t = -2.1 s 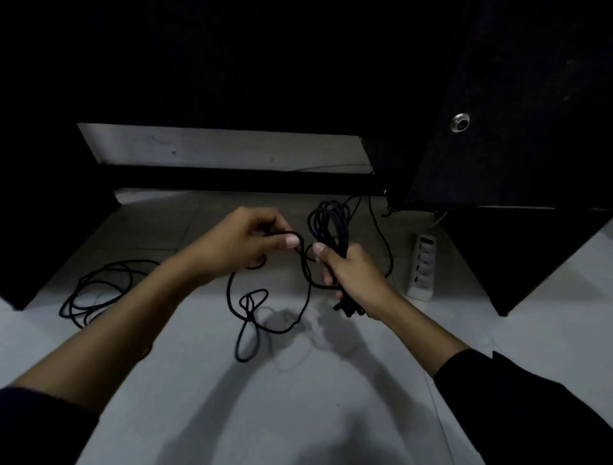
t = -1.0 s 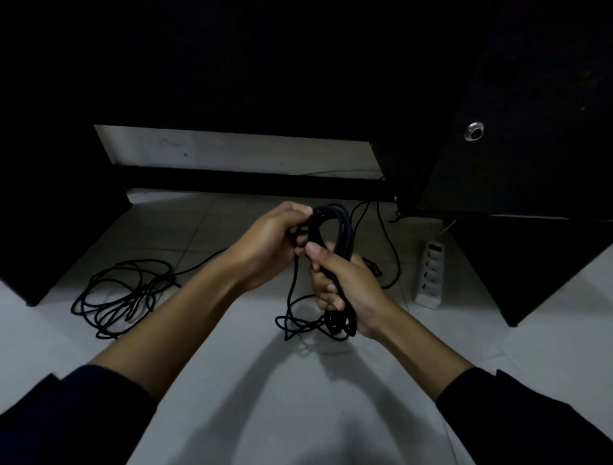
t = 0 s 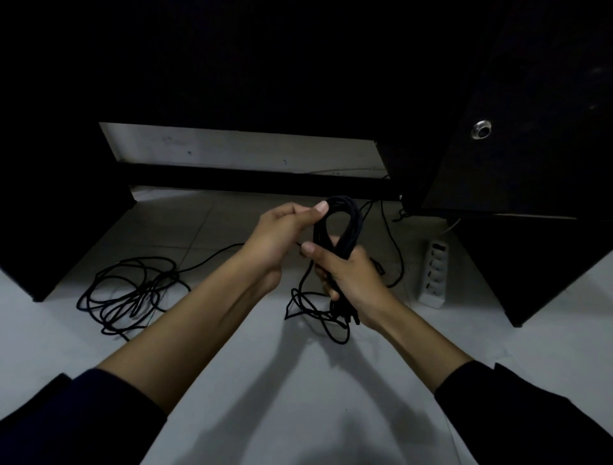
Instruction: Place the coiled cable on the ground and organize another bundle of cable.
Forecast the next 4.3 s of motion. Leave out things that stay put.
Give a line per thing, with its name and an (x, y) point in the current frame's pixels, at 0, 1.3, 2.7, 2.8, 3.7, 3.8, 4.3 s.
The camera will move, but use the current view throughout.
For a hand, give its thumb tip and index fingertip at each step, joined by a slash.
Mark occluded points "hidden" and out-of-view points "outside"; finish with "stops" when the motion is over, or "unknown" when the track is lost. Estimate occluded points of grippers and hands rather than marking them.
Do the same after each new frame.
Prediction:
coiled black cable bundle: (338, 255) (301, 250) (281, 262) (284, 265) (295, 270) (292, 269) (264, 260)
left hand: (325, 202)/(315, 219) (315, 213)/(327, 238) (301, 216)/(308, 254) (307, 222)/(316, 262) (333, 257)/(323, 271) (329, 255)/(318, 272) (290, 225)/(282, 249)
right hand: (306, 243)/(303, 254) (281, 269)/(280, 275) (303, 270)/(311, 260) (300, 270)/(315, 252) (312, 218)/(334, 231) (307, 219)/(330, 231) (346, 222)/(344, 237)

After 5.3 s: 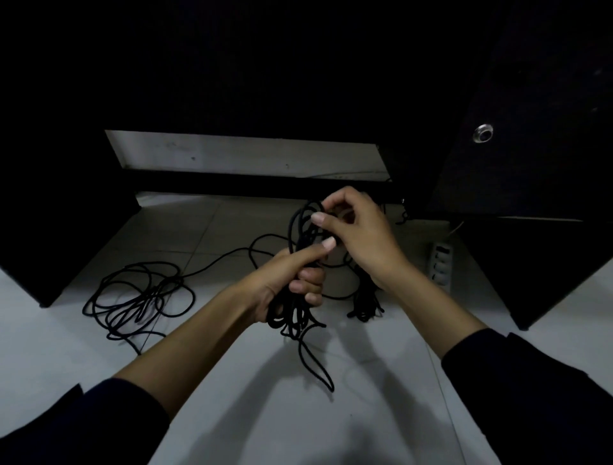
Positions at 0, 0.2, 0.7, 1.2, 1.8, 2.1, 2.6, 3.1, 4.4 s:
coiled black cable bundle: (300, 268) (301, 271) (314, 268) (314, 264) (282, 250) (283, 254) (302, 263) (298, 263) (304, 263)
left hand: (338, 245)/(326, 263) (339, 261)/(317, 272) (348, 259)/(333, 271) (336, 253)/(332, 261) (306, 228)/(289, 239) (306, 239)/(295, 247) (323, 252)/(326, 266) (325, 255)/(324, 261) (321, 235)/(334, 246)
right hand: (314, 214)/(322, 210) (316, 217)/(327, 213) (336, 207)/(341, 227) (330, 215)/(328, 214) (324, 307)/(329, 327) (333, 278)/(331, 285) (297, 302)/(322, 255) (315, 290)/(338, 262) (329, 236)/(327, 237)

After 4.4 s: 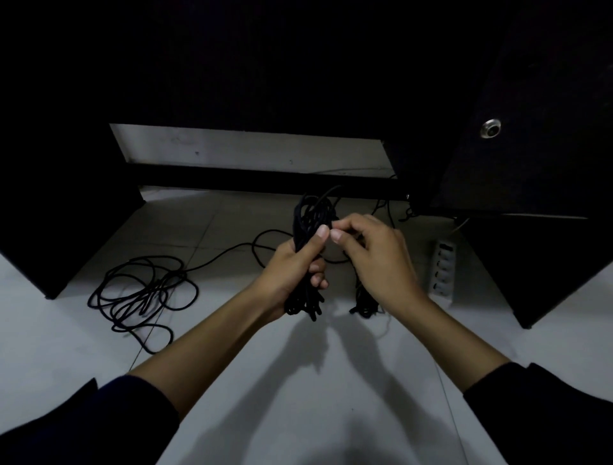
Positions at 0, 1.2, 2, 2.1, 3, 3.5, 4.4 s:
coiled black cable bundle: (308, 257) (286, 241) (278, 248) (284, 250) (289, 250) (306, 276) (305, 258)
left hand: (326, 229)/(339, 241) (293, 214)/(299, 234) (302, 228)/(296, 241) (308, 235)/(299, 248) (313, 232)/(302, 242) (334, 291)/(321, 283) (323, 266)/(319, 263)
right hand: (333, 230)/(331, 231) (313, 270)/(311, 241) (336, 294)/(341, 303) (334, 286)/(337, 291) (343, 248)/(351, 242) (342, 233)/(347, 229) (340, 264)/(332, 260)

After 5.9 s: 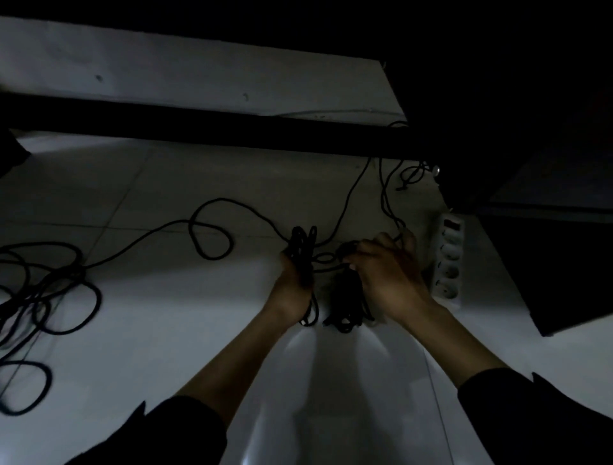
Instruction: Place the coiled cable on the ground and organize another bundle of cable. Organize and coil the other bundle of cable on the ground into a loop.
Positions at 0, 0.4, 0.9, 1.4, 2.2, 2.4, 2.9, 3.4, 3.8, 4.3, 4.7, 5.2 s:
coiled black cable bundle: (304, 268) (322, 278) (308, 274) (308, 243) (331, 282) (332, 283) (330, 281) (320, 286) stops
loose black cable: (34, 297) (34, 297) (34, 297) (34, 297) (34, 297) (34, 297) (34, 297) (34, 297) (34, 297) (34, 297) (71, 303) (143, 311)
left hand: (306, 272)/(294, 243) (335, 268)/(306, 252) (321, 294)/(317, 271) (317, 234)/(322, 241) (333, 277)/(306, 260) (333, 266)/(309, 254) (322, 265)/(302, 254) (288, 261)/(277, 243) (160, 274)/(155, 259) outside (22, 353)/(20, 347) (128, 384)/(131, 360)
right hand: (361, 281)/(344, 265) (351, 281)/(344, 277) (317, 229)/(315, 227) (329, 244)/(330, 247) (354, 270)/(350, 262) (353, 274)/(350, 258) (348, 265)/(354, 258) (330, 263)/(333, 251) (219, 281)/(227, 265) (68, 346)/(70, 320) (53, 359)/(58, 336) (132, 343)/(132, 340)

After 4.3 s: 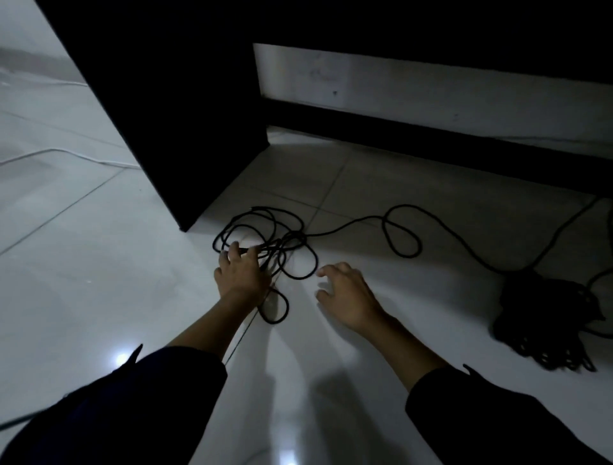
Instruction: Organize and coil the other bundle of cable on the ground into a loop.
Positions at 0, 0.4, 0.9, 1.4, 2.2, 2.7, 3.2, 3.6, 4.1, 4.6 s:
loose black cable: (268, 249) (274, 258) (327, 282) (372, 313) (368, 316) (366, 322) (375, 321) (385, 326) (387, 328) (403, 347)
left hand: (267, 269)/(255, 246) (276, 283)/(271, 279) (351, 333)/(349, 316) (421, 375)/(397, 374) (299, 286)/(298, 269) (313, 286)/(309, 280) (356, 247)/(356, 244) (403, 224)/(409, 226) (394, 247)/(399, 256) (488, 195)/(499, 222)
right hand: (317, 288)/(315, 271) (298, 295)/(296, 279) (354, 304)/(352, 301) (429, 350)/(421, 354) (405, 293)/(397, 287) (384, 285)/(375, 267) (423, 267)/(414, 249) (424, 299)/(437, 267) (474, 245)/(474, 260) (592, 201)/(572, 167)

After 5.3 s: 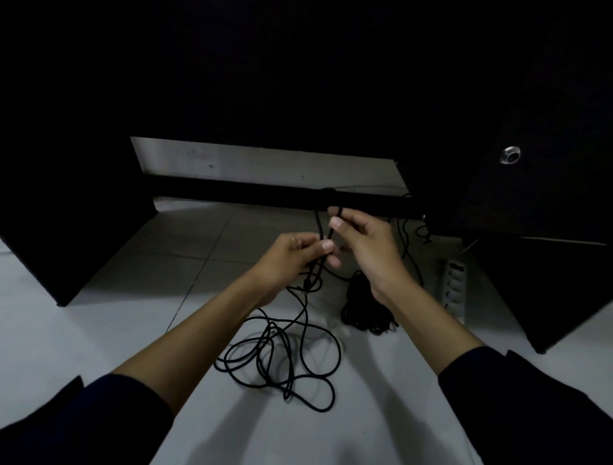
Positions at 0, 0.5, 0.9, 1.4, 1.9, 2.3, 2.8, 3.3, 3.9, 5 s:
loose black cable: (283, 350) (291, 353) (292, 358) (292, 358) (299, 356) (299, 355) (301, 350) (305, 346) (301, 350) (329, 338)
left hand: (330, 242)/(337, 257) (329, 223)/(338, 232) (323, 210)/(332, 223) (308, 230)/(316, 245) (326, 247)/(324, 270) (313, 235)/(313, 258) (333, 260)/(319, 278) (335, 257)/(339, 271) (316, 232)/(321, 250) (324, 253)/(316, 273)
right hand: (337, 218)/(328, 211) (319, 295)/(313, 292) (321, 293)/(330, 312) (333, 257)/(331, 260) (333, 259)/(342, 251) (348, 265)/(347, 269) (351, 221)/(345, 224) (349, 223)/(342, 220) (315, 280)/(294, 312) (326, 273)/(330, 258)

